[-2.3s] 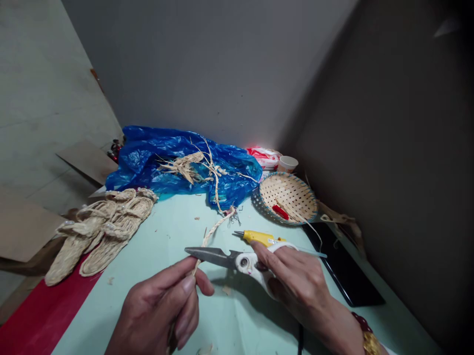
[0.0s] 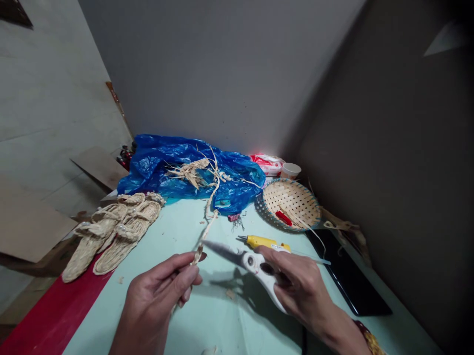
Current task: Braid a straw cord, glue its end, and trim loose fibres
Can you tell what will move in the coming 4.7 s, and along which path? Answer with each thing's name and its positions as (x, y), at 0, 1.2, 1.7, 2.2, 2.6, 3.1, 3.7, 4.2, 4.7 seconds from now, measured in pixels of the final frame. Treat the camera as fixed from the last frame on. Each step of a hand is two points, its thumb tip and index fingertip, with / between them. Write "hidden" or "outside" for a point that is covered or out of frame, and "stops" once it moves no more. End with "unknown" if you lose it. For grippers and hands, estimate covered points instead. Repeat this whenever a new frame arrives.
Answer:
white-handled scissors: (250, 261) (316, 221) (334, 216) (320, 221) (315, 220) (312, 223) (289, 237) (292, 239) (294, 244)
braided straw cord: (201, 247) (283, 254) (293, 248) (291, 259) (289, 253) (280, 243) (256, 212) (263, 208) (266, 212)
right hand: (277, 272)/(257, 257) (295, 244)/(299, 226) (313, 236)/(317, 225) (301, 249)/(305, 229) (298, 247)/(300, 227) (293, 255)/(291, 225) (316, 262)/(296, 223) (319, 253)/(304, 221) (324, 254)/(304, 223)

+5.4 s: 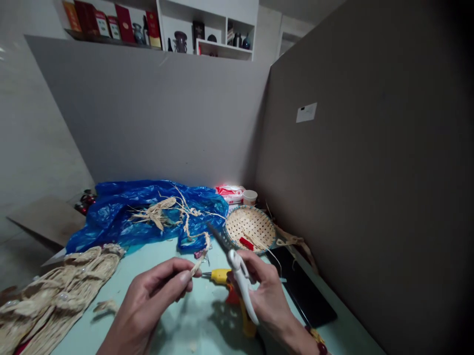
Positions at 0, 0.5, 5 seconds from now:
white-handled scissors: (234, 261) (247, 258) (226, 279)
braided straw cord: (199, 262) (229, 282) (169, 274)
left hand: (194, 265)/(199, 272) (236, 311)/(234, 332) (162, 280)/(166, 278)
right hand: (230, 275)/(231, 268) (227, 298)/(233, 262) (248, 291)/(227, 263)

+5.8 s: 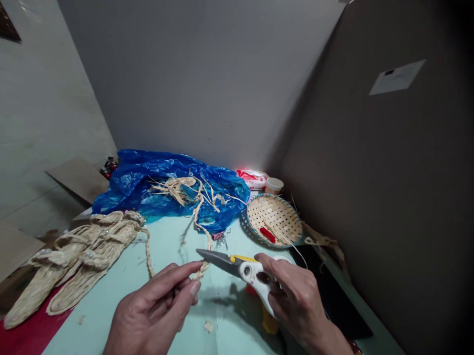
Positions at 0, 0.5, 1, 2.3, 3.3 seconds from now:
white-handled scissors: (248, 271) (251, 269) (245, 280) (207, 258) (228, 277)
braided straw cord: (193, 263) (193, 266) (200, 280) (199, 284) (175, 260)
right hand: (280, 286)/(258, 265) (257, 284)/(252, 276) (242, 295)/(240, 283) (187, 306)/(211, 259) (257, 293)/(233, 261)

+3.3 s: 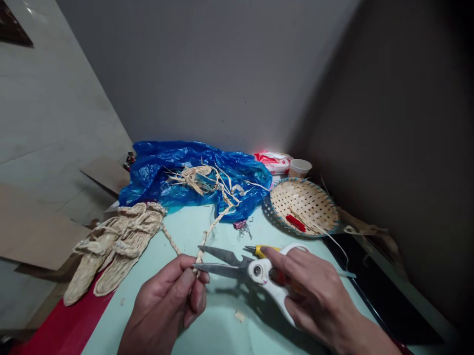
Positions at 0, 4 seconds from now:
white-handled scissors: (258, 271) (286, 261)
braided straw cord: (200, 256) (212, 283)
left hand: (204, 269)/(201, 272) (217, 297)/(226, 282)
right hand: (291, 288)/(263, 255) (285, 274)/(278, 262)

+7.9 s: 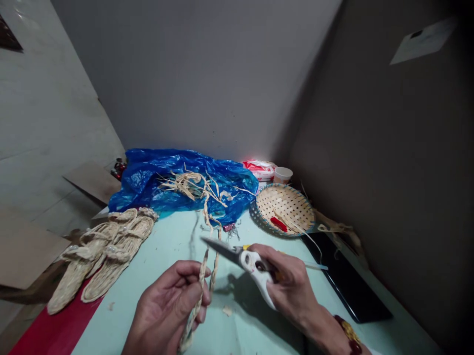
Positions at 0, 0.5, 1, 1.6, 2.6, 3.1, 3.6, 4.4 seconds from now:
white-handled scissors: (249, 261) (256, 253) (247, 257) (250, 256) (245, 268) (235, 273) (235, 273) (261, 254)
braided straw cord: (202, 276) (224, 282) (232, 286) (217, 282) (196, 269) (195, 269) (195, 269) (202, 267)
left hand: (208, 280)/(204, 272) (218, 284)/(217, 292) (233, 287)/(227, 279) (228, 284)/(219, 286) (203, 269)/(196, 267) unknown
right hand: (261, 269)/(249, 260) (238, 282)/(244, 255) (234, 314)/(241, 263) (232, 295)/(242, 259) (253, 282)/(247, 258) (263, 286)/(242, 259) (266, 281)/(245, 258) (246, 264)/(248, 251)

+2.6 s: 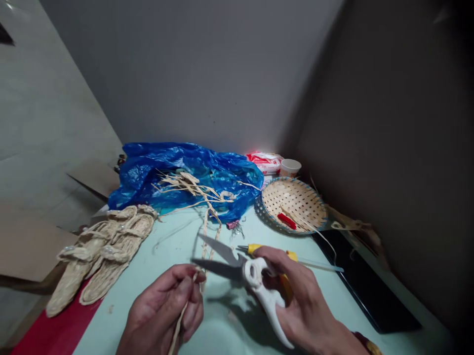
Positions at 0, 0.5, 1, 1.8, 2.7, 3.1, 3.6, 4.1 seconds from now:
white-handled scissors: (252, 273) (241, 279) (241, 279) (269, 258) (242, 247) (259, 241) (260, 251) (249, 281)
braided straw cord: (196, 278) (195, 278) (194, 278) (202, 276) (225, 288) (237, 289) (216, 286) (195, 270)
right hand: (261, 288)/(255, 262) (273, 293)/(249, 264) (276, 288)/(252, 263) (253, 268)/(254, 254) (225, 295)/(235, 255) (241, 277)/(247, 249) (254, 277)/(255, 253) (281, 283)/(258, 255)

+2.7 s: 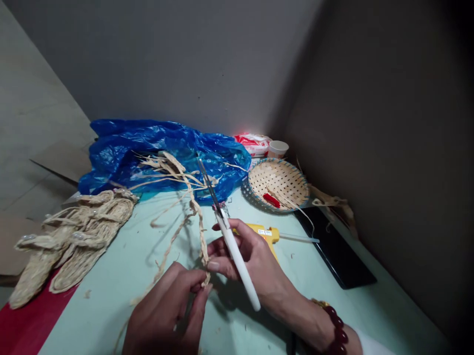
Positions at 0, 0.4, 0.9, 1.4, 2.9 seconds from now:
white-handled scissors: (224, 225) (241, 218) (242, 227) (229, 256) (236, 223)
braided straw cord: (206, 264) (217, 265) (195, 263) (169, 248) (208, 268)
left hand: (206, 285)/(212, 289) (218, 276)/(216, 280) (206, 271)/(197, 273) (187, 266)/(171, 267) (206, 277)/(208, 278)
right hand: (204, 271)/(217, 233) (220, 252)/(230, 226) (236, 252)/(237, 230) (262, 256)/(239, 231) (216, 260)/(227, 231)

